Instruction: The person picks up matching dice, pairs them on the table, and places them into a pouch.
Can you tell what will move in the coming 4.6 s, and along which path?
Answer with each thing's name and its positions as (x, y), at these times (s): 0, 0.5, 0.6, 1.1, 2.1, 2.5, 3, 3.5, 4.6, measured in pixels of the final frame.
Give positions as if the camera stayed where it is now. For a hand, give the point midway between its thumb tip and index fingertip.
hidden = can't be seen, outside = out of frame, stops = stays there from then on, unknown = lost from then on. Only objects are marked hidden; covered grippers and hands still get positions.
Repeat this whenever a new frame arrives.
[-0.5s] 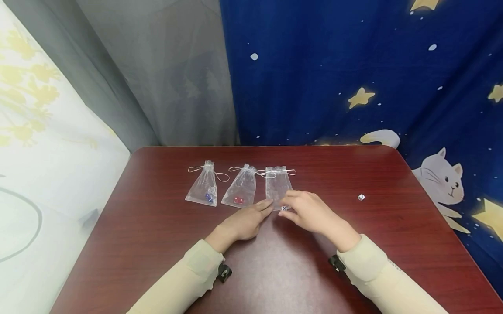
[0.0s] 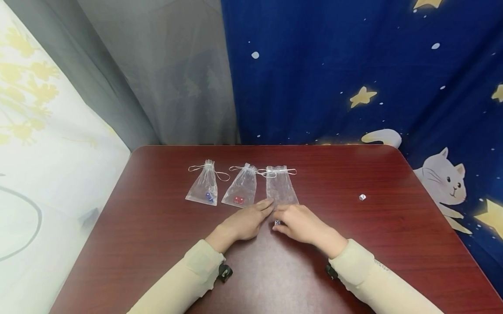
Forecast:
white die: (362, 197) (362, 197) (362, 197) (362, 197) hidden hidden (363, 197) (360, 196) (325, 199)
right hand: (269, 227) (270, 233) (269, 231) (290, 213) (337, 196) (352, 193) (358, 198) (356, 199) (321, 202)

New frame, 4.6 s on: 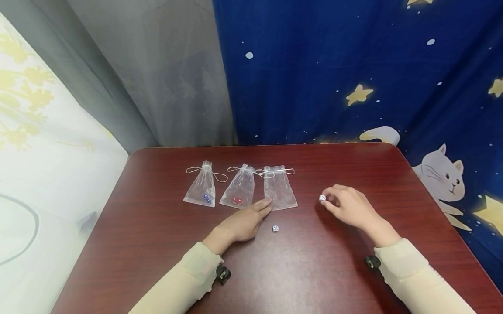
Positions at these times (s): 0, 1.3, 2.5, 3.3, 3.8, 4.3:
white die: (322, 198) (288, 226) stops
sheer white drawstring pouch: (279, 188) (279, 188) (279, 188) (280, 189) (280, 179) (277, 177)
left hand: (264, 213) (264, 213) (268, 207) (265, 193) (266, 183) (262, 180)
right hand: (318, 201) (285, 229) (287, 208) (290, 201) (291, 195) (295, 179)

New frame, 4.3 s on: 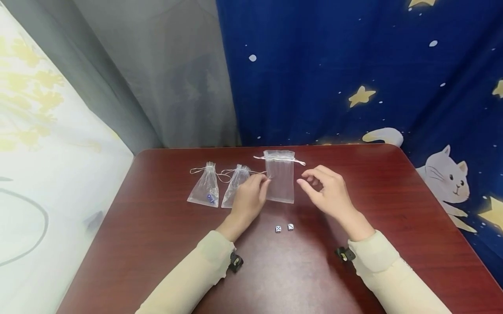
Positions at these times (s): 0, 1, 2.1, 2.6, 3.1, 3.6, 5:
white die: (278, 229) (278, 229) (278, 229) (277, 228) (279, 222) (293, 196) (257, 212)
sheer white drawstring pouch: (280, 177) (277, 186) (263, 194) (261, 195) (259, 197) (256, 198) (265, 198)
left hand: (264, 180) (253, 177) (245, 183) (243, 185) (242, 187) (239, 187) (249, 188)
right hand: (297, 180) (285, 177) (282, 199) (271, 229) (273, 226) (286, 201) (278, 187)

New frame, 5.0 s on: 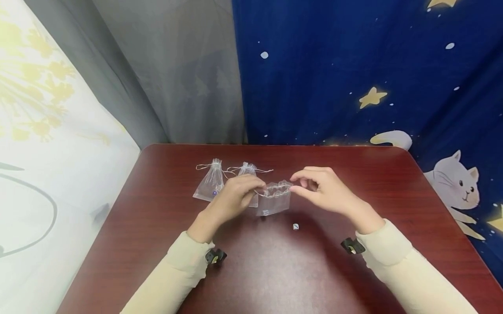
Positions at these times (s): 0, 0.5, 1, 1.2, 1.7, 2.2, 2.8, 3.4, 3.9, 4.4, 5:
white die: (296, 226) (296, 226) (296, 226) (296, 226) (296, 225) (302, 207) (293, 183) (282, 200) (273, 213) (267, 207) hidden
left hand: (257, 187) (255, 187) (255, 188) (255, 189) (255, 189) (254, 188) (255, 188) (263, 190) (264, 189) (248, 172) unknown
right hand: (287, 187) (296, 200) (289, 217) (288, 222) (290, 229) (297, 212) (288, 189) (281, 190) (291, 195) (300, 199) unknown

